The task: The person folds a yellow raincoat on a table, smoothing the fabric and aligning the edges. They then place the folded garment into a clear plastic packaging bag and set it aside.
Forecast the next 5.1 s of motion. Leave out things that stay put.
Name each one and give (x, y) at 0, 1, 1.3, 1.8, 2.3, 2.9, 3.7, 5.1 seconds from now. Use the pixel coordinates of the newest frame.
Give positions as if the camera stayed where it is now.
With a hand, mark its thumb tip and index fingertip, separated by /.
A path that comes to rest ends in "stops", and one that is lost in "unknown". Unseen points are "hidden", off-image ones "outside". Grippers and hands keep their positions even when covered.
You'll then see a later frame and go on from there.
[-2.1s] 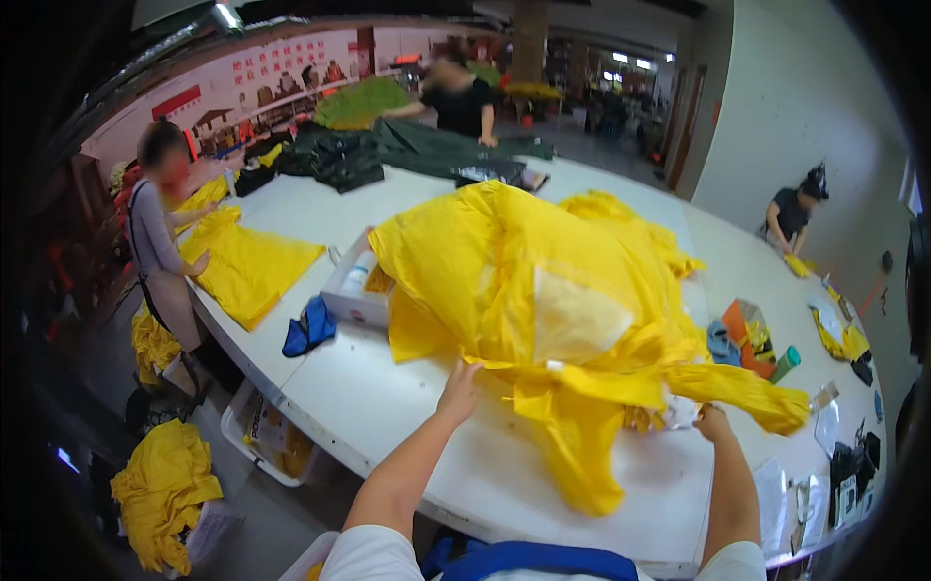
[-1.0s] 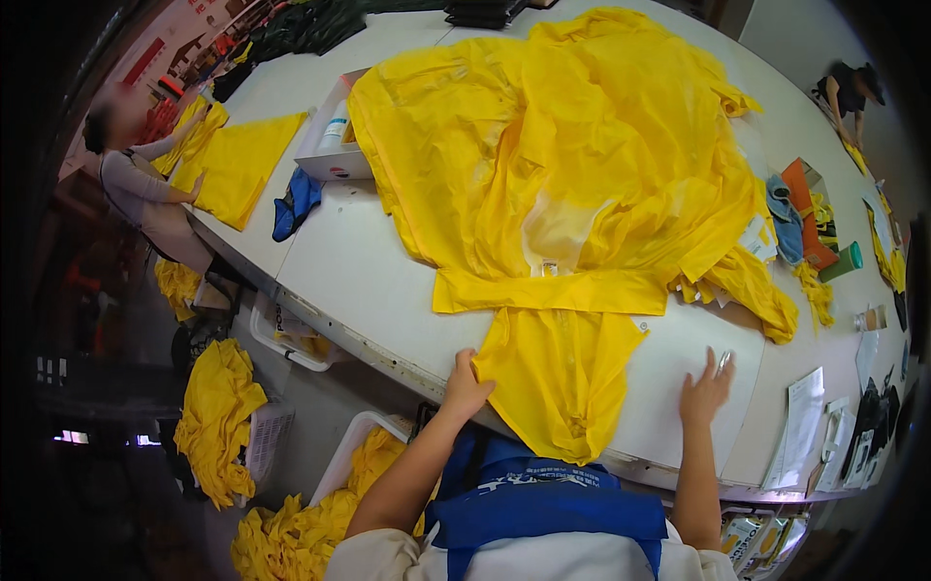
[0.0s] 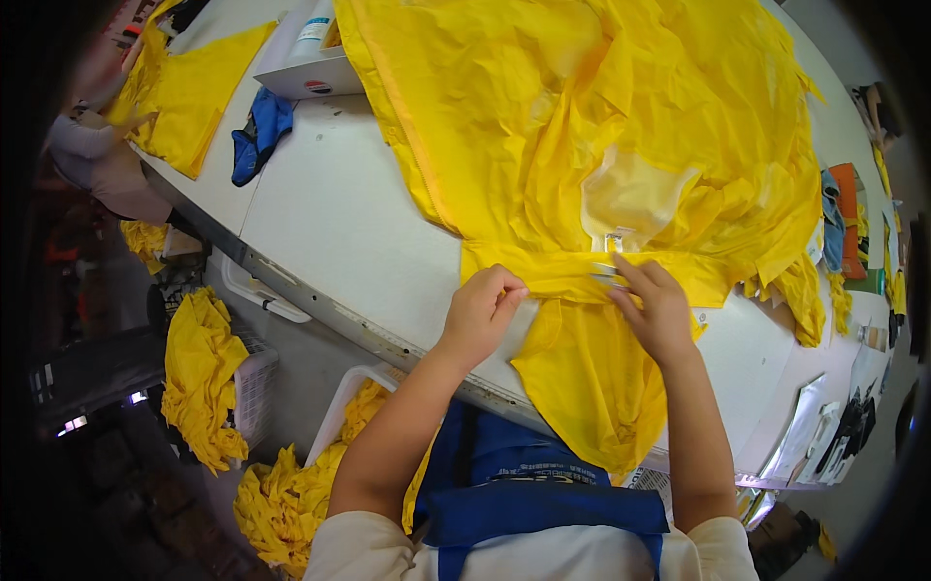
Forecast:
yellow hooded raincoat: (596, 138) (608, 141) (614, 147) (636, 157) (639, 164) (654, 192) (653, 205) (635, 194)
small metal thread snips: (605, 270) (718, 312) (755, 373) (756, 388) stops
left hand: (520, 291)/(515, 290) (513, 331)/(501, 308) (500, 346)/(492, 337) (464, 357)/(454, 328) (597, 418)/(597, 414) (558, 432)/(578, 416) (530, 384)/(513, 384) (617, 441)/(638, 396)
right hand: (616, 294)/(618, 260) (711, 323)/(721, 304) (749, 375)/(762, 368) (739, 352)/(748, 333) (712, 381)/(709, 366) (740, 363)/(742, 345) (721, 372)/(737, 352) (639, 277)/(635, 273)

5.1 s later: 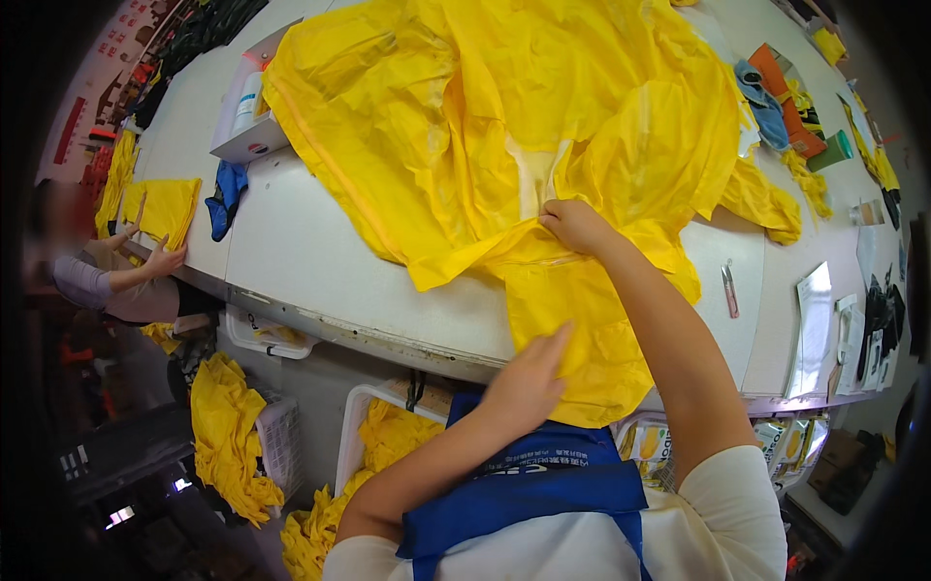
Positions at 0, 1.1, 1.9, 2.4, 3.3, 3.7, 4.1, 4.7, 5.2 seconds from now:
yellow hooded raincoat: (509, 145) (521, 141) (515, 122) (511, 106) (514, 98) (510, 95) (510, 95) (505, 94) (502, 124)
left hand: (562, 375)/(565, 322) (570, 316)/(589, 281) (588, 372)/(584, 349) (554, 339)/(550, 335) (562, 298)/(556, 287) (556, 295)/(551, 283) (541, 272)/(534, 266) (523, 274)/(526, 257) (504, 320)/(504, 312)
right hand: (544, 216)/(545, 216) (600, 347)/(588, 323) (594, 320)/(617, 290) (590, 342)/(582, 325) (579, 298)/(589, 288) (585, 304)/(591, 287) (588, 280)/(590, 263) (597, 271)/(589, 245) (585, 322)/(593, 311)

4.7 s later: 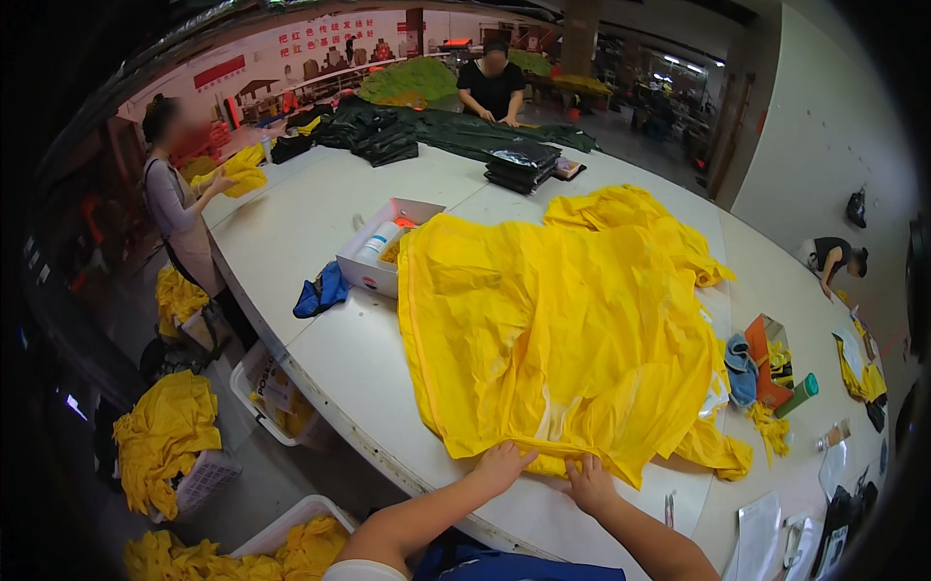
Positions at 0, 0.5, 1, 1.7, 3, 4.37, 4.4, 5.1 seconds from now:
yellow hooded raincoat: (556, 346) (546, 365) (550, 378) (551, 378) (555, 379) (550, 383) (552, 380) (537, 379)
left hand: (517, 467)/(523, 457) (489, 492)/(491, 488) (557, 508)/(564, 500) (575, 512)/(570, 512) (495, 449)/(491, 444) (559, 456)/(579, 454) (530, 420)/(554, 422) (543, 409)/(549, 407)
right hand: (570, 480)/(570, 461) (549, 511)/(557, 506) (587, 504)/(588, 489) (592, 517)/(589, 511) (622, 495)/(622, 499) (648, 452)/(646, 443) (640, 487)/(641, 480) (562, 388)/(555, 372)

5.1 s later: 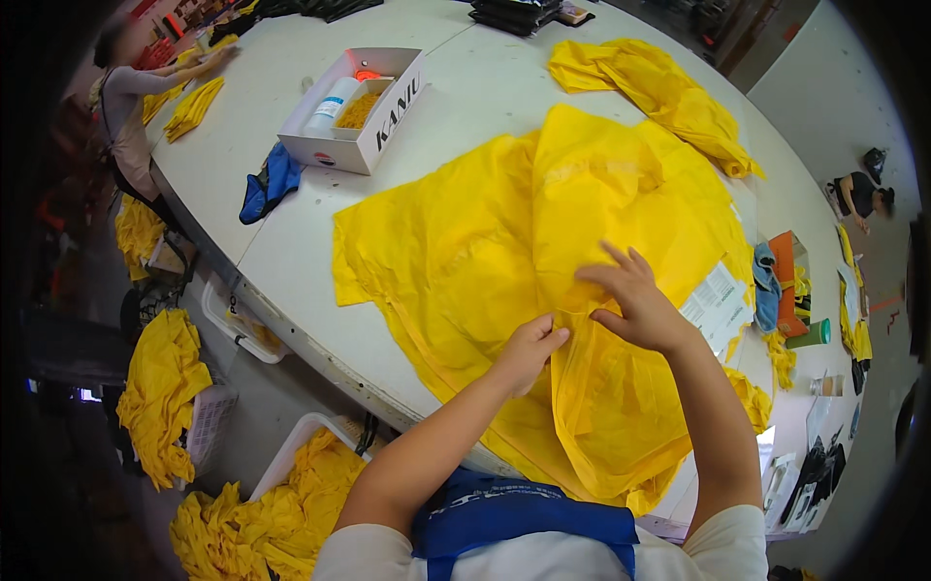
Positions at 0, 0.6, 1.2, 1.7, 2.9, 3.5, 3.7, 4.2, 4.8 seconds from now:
yellow hooded raincoat: (560, 290) (534, 293) (543, 268) (539, 296) (598, 316) (561, 365) (629, 335) (595, 364) (653, 357)
left hand: (567, 329)/(574, 325) (542, 377)/(536, 367) (419, 307)/(415, 298) (413, 305)/(410, 300) (534, 425)/(521, 404) (325, 350)/(349, 341) (357, 224)/(374, 194) (441, 349)/(490, 276) (539, 169)/(559, 103)
right hand: (597, 310)/(589, 289) (549, 364)/(543, 347) (463, 377)/(454, 367) (477, 377)/(473, 372) (537, 386)/(543, 370) (744, 394)/(747, 390) (808, 322)/(808, 311) (515, 346)/(513, 345) (674, 428)/(668, 437)

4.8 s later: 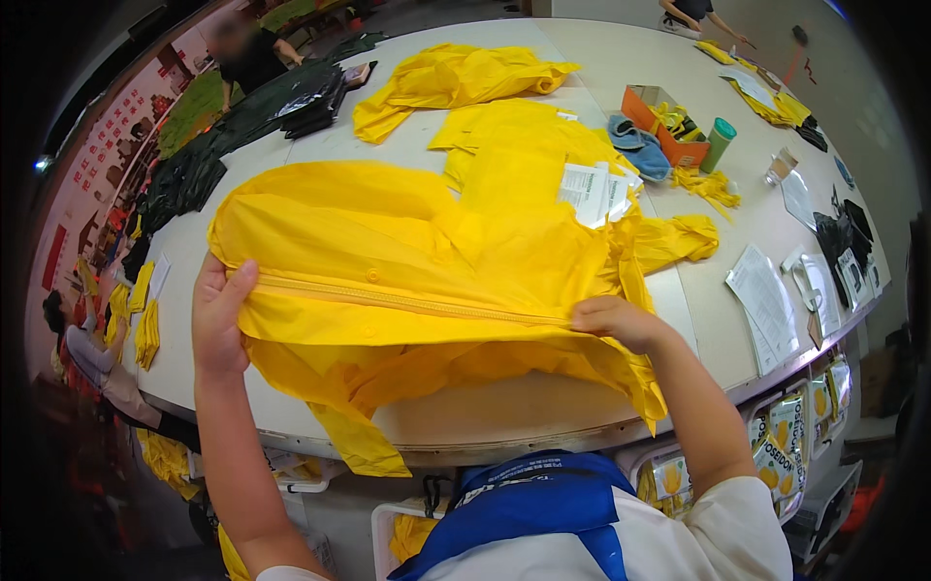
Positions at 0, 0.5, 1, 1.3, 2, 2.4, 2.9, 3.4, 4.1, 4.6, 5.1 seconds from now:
yellow hooded raincoat: (429, 290) (469, 328) (466, 355) (464, 357) (460, 362) (460, 360) (471, 356) (476, 349) (460, 358) (440, 366) (439, 373)
left hand: (248, 263)/(251, 225) (220, 334)/(218, 316) (510, 437)/(515, 426) (528, 417)/(527, 406) (526, 417)/(520, 413) (528, 415)/(516, 407) (480, 415)/(472, 399) (428, 426)/(425, 421) (441, 419)/(433, 417) (413, 471)/(412, 464) (387, 443)/(380, 443)
right hand: (574, 323)/(579, 334) (673, 364)/(676, 372) (622, 409)/(633, 386) (627, 399)/(625, 386) (611, 415)/(607, 403) (608, 419)/(605, 404) (662, 375)/(661, 367) (520, 407)/(520, 398) (527, 407)/(535, 399) (514, 415)/(513, 403) (428, 477)/(407, 477)

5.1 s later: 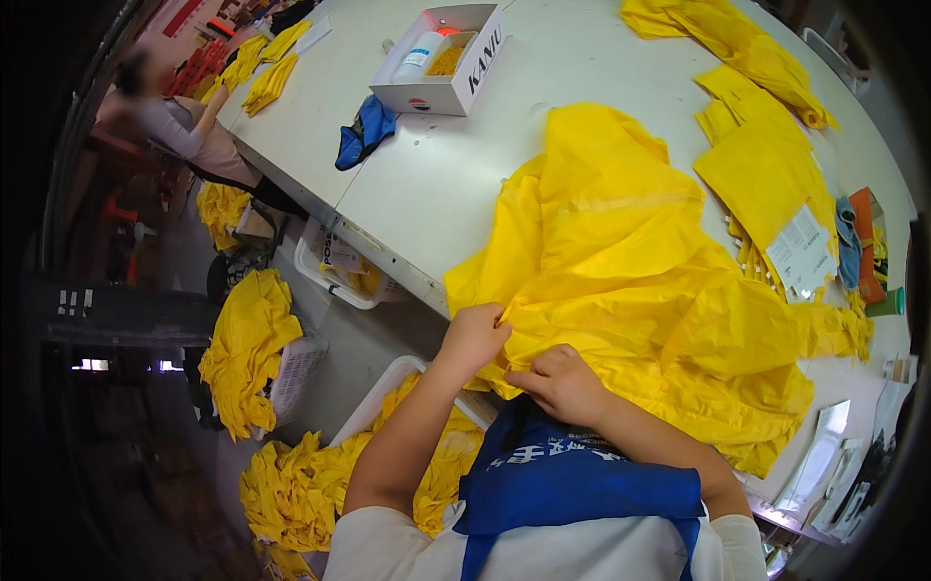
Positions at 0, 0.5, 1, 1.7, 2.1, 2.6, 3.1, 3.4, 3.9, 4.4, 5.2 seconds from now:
yellow hooded raincoat: (618, 298) (615, 288) (625, 277) (643, 284) (638, 296) (648, 284) (647, 281) (671, 301) (654, 319) (631, 301) (641, 298)
small metal thread snips: hidden hidden hidden hidden hidden hidden hidden hidden (763, 391) (736, 371) (774, 353)
left hand: (505, 326)/(497, 320) (515, 322)/(515, 318) (528, 345)/(523, 322) (515, 341)/(517, 327) (483, 337)/(480, 305) (503, 176)/(507, 176) (480, 154)/(450, 118) (642, 386)/(637, 385) (601, 327)/(599, 330) (580, 305)/(581, 313) (639, 347)/(640, 329)
right hand: (532, 393)/(513, 381) (530, 358)/(530, 345) (536, 348)/(545, 341) (552, 363)/(556, 345) (687, 327)/(704, 311) (742, 329)/(756, 307) (758, 290)/(763, 279) (815, 359)/(823, 356) (779, 410)/(786, 404) (727, 372)/(737, 361) (754, 359)/(753, 344)

